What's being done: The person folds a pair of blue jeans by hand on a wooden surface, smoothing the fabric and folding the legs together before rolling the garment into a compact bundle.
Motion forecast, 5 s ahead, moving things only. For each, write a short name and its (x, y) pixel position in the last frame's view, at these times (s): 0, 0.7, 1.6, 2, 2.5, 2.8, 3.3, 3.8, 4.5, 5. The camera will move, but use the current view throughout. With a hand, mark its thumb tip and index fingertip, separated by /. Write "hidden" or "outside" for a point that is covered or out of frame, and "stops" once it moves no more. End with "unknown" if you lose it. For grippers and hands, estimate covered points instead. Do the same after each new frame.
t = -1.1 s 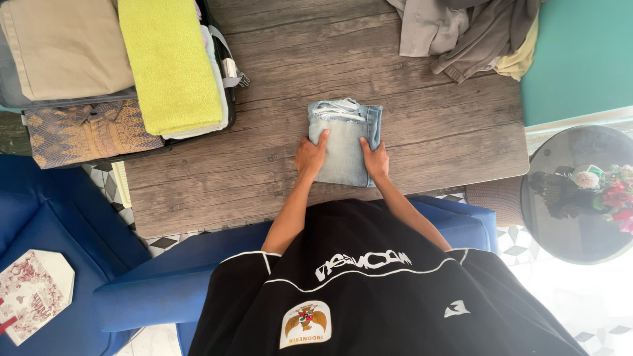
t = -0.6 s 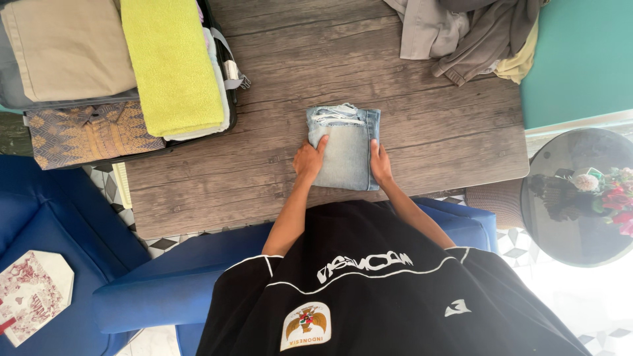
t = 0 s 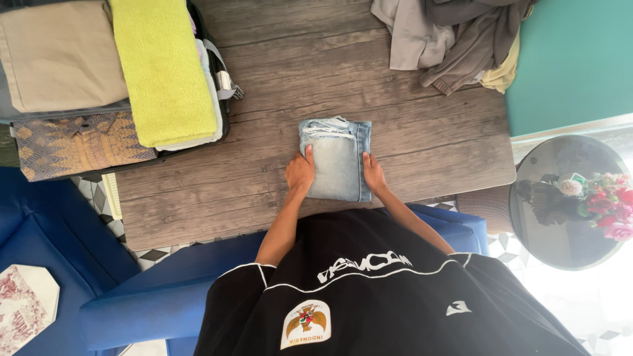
folded light blue jeans: (335, 159) (338, 159) (339, 157) (334, 155) (337, 155) (347, 162) (347, 161) (326, 149) (293, 155) (191, 103)
left hand: (310, 147)/(303, 159) (311, 155)/(300, 156) (342, 168)/(333, 145) (310, 183)/(296, 185) (308, 163)/(299, 163) (321, 158)/(306, 155) (329, 159)/(314, 152) (306, 153)/(284, 154) (265, 179)/(260, 147) (161, 123)/(150, 99)
right hand: (365, 151)/(364, 160) (367, 149)/(367, 148) (341, 167)/(343, 146) (329, 129)/(330, 105) (351, 151)/(364, 132) (367, 161)/(377, 158) (367, 158)/(369, 153) (386, 157)/(383, 161) (330, 167)/(330, 151) (235, 117)/(242, 97)

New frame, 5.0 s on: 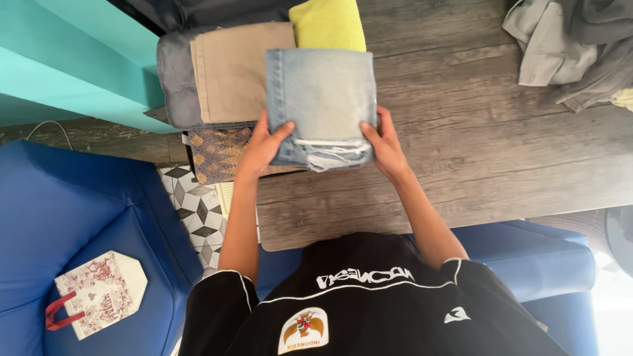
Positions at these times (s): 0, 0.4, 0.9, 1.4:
folded light blue jeans: (321, 108) (261, 66) (255, 73) (254, 68)
left hand: (295, 123)/(280, 103) (236, 83)/(220, 61) (233, 93)/(206, 69) (226, 87)/(207, 64)
right hand: (364, 123)/(367, 105) (304, 76)/(308, 63) (292, 83)/(298, 65) (282, 82)/(297, 59)

